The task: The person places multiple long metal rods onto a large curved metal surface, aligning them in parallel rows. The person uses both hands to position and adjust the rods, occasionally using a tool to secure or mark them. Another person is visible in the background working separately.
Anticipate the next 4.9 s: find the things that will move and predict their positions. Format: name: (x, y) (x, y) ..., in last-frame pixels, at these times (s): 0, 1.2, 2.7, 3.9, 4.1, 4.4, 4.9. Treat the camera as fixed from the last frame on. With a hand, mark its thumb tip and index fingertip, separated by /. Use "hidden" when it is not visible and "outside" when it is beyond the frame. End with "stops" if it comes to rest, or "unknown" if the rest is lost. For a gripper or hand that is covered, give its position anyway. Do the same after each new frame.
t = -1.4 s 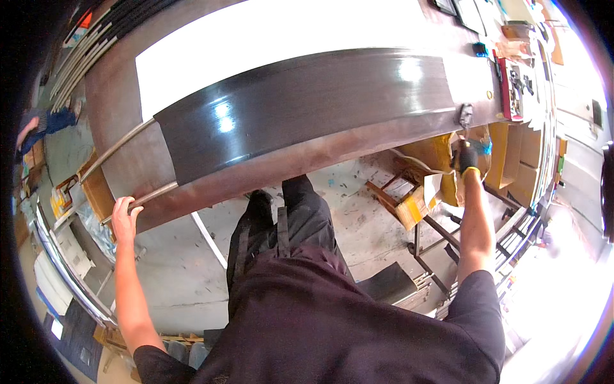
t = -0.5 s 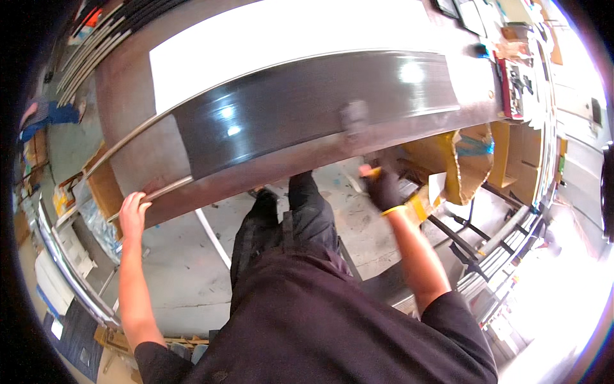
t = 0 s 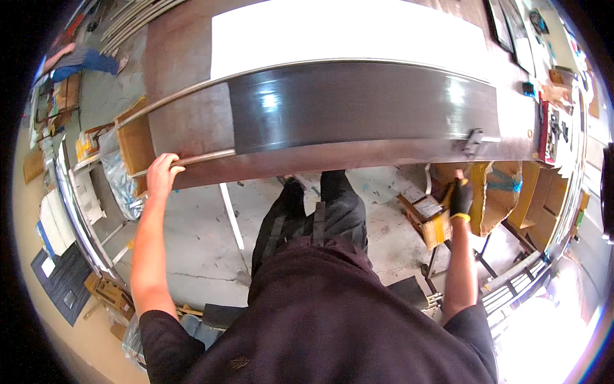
yellow-handled pressing tool: (470, 154) (441, 150) (525, 137) stops
metal rod with black sheet: (331, 141) (331, 136) (335, 141) (318, 144) (310, 147) (247, 71) outside
left hand: (182, 168)/(175, 159) (182, 161)/(179, 148) (178, 167)/(174, 152) (161, 161)/(168, 160) (146, 167)/(152, 166) (112, 113)/(121, 109) (101, 91)/(107, 86)
right hand: (457, 172)/(455, 184) (425, 168)/(425, 183) (466, 125)/(475, 113) (406, 150)/(411, 141) (410, 155)/(414, 149) (437, 78)/(434, 93) outside

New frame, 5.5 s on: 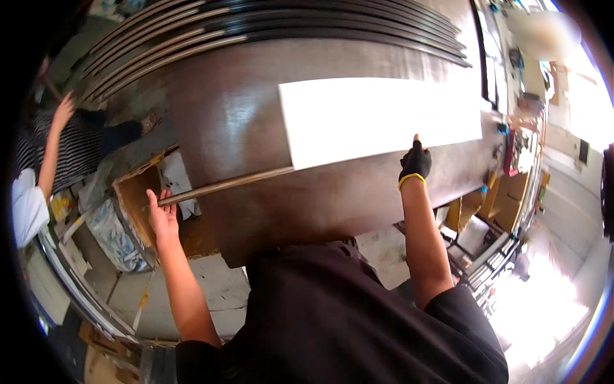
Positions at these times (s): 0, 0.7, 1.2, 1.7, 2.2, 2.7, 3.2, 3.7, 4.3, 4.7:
metal rod with black sheet: (341, 159) (340, 175) (338, 196) (342, 198) (342, 208) (338, 200) (342, 193) (349, 194) (338, 195) (367, 182)
white backing paper: (384, 115) (392, 136) (388, 168) (395, 167) (396, 165) (385, 172) (382, 171) (433, 132) (430, 156) (441, 153)
left hand: (147, 191)/(157, 190) (140, 214)/(146, 213) (156, 230)/(152, 232) (212, 234)/(207, 225) (208, 241)/(205, 232) (222, 230)/(218, 222) (225, 227)/(220, 219) (226, 224)/(221, 217) (285, 231)/(281, 211) (313, 223)/(304, 205)
right hand: (415, 136)/(414, 144) (405, 153)/(396, 160) (400, 183)/(401, 187) (359, 176)/(386, 163) (470, 156)/(475, 156) (240, 239)/(240, 213) (295, 210)/(301, 200) (423, 167)/(423, 161) (376, 173)/(388, 165) (435, 173)/(433, 171)

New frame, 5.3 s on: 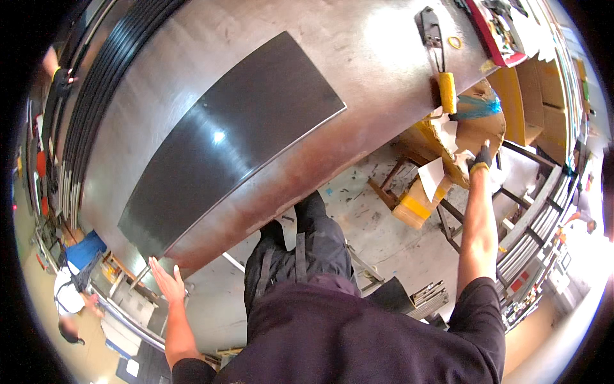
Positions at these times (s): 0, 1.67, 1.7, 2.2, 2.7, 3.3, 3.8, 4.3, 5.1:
yellow-handled pressing tool: (439, 60) (156, 281) (159, 279) (389, 113) (153, 283) (384, 119) (153, 288) (337, 145) (150, 295)
metal rod with black sheet: (235, 182) (198, 217) (200, 215) (233, 195) (211, 210) (229, 204) (209, 216) (228, 202) (207, 218)
left hand: (175, 267)/(153, 259) (148, 272)/(143, 268) (148, 273)/(143, 268) (147, 279)/(142, 274) (148, 275)/(142, 273) stops
right hand: (491, 137)/(493, 140) (189, 276)/(196, 264) (195, 272)/(204, 260) (408, 117)/(410, 134) (188, 279)/(194, 268) (405, 124)/(410, 140) (191, 283)/(196, 272) (366, 162)/(371, 162) (191, 283)/(196, 271)

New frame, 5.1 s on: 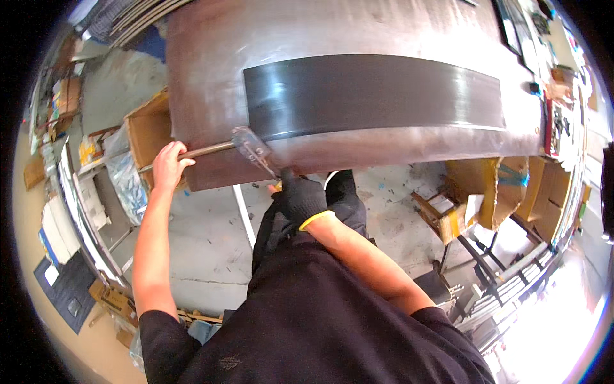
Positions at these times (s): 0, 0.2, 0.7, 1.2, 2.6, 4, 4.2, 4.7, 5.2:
yellow-handled pressing tool: (259, 158) (373, 137) (495, 143) (250, 154) (523, 124) stops
metal rod with black sheet: (341, 131) (351, 132) (349, 130) (337, 126) (294, 122) (213, 74) (178, 43) outside hidden
left hand: (192, 163)/(181, 154) (189, 169)/(178, 160) (183, 166)/(179, 155) (188, 159)/(186, 145) (196, 166)/(190, 156) (136, 131)/(142, 130) (114, 115)/(117, 113) (99, 107)/(104, 103) outside
right hand: (279, 189)/(293, 177) (377, 174)/(386, 171) (488, 154)/(483, 164) (268, 182)/(284, 174) (353, 117)/(365, 96) (420, 103)/(424, 102) (422, 46)/(426, 43) unknown

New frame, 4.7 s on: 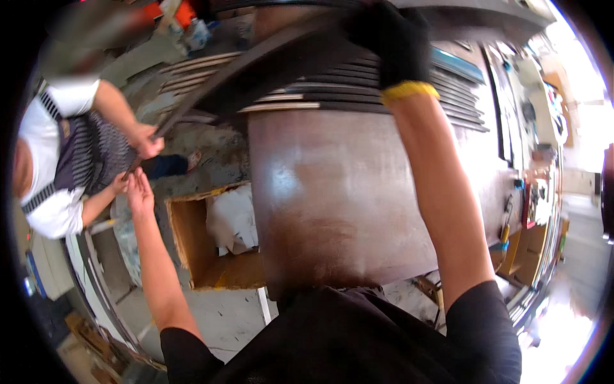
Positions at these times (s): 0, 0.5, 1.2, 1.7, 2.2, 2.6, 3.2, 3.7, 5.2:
metal rod with black sheet: (288, 48) (111, 45) hidden hidden hidden hidden hidden hidden hidden
black-wrapped metal rod: (360, 108) (360, 108) (356, 116) (355, 144) (351, 159) (351, 159) (352, 155) (361, 186) (378, 208)
bunch of black-wrapped metal rods: (350, 84) (350, 84) (342, 86) (339, 113) (328, 125) (326, 123) (333, 121) (362, 101) (362, 101)
left hand: (137, 170)/(142, 166) (253, 81)/(236, 60) (242, 76)/(230, 59) (242, 119)/(226, 98) (251, 50)/(233, 40) (250, 75)/(239, 66) (250, 119)/(230, 97) (239, 194)/(221, 172) (272, 239)/(271, 215)
right hand: (374, 3)/(366, 11) (417, 83)/(427, 70) (417, 96)/(425, 80) (423, 136)/(433, 116) (385, 68)/(393, 51) (394, 94)/(396, 77) (384, 141)/(395, 113) (387, 200)/(400, 176) (464, 228)/(474, 222)

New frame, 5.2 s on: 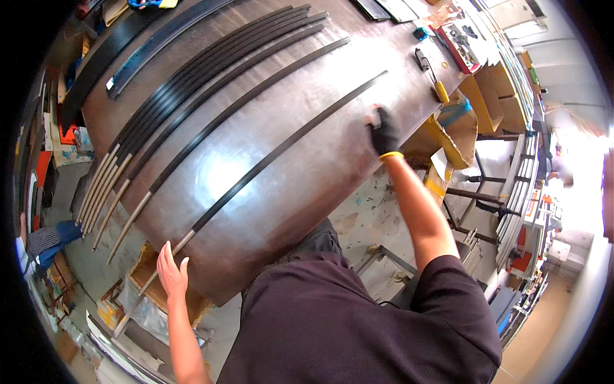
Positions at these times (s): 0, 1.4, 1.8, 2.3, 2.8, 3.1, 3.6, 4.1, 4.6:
yellow-handled pressing tool: (432, 75) (384, 96) (370, 108) (370, 112) (364, 117) (367, 114) (373, 108) (385, 95) (370, 91)
black-wrapped metal rod: (259, 168) (265, 173) (267, 174) (268, 177) (265, 177) (263, 175) (264, 180) (257, 191) (249, 185)
left hand: (183, 260)/(166, 243) (179, 259)/(172, 253) (179, 260)/(173, 254) (181, 264)/(173, 259) (178, 261)/(171, 255) (177, 262)/(171, 254) (183, 260)/(174, 256) (185, 261)/(174, 254) (185, 252)/(177, 245)
right hand: (368, 120)/(376, 106) (385, 119)/(390, 129) (380, 127)/(387, 132) (382, 125)/(390, 129) (379, 133)/(386, 133) (380, 130)/(388, 132) (387, 124)/(395, 124) (390, 113)/(395, 124) (378, 108)/(382, 117)

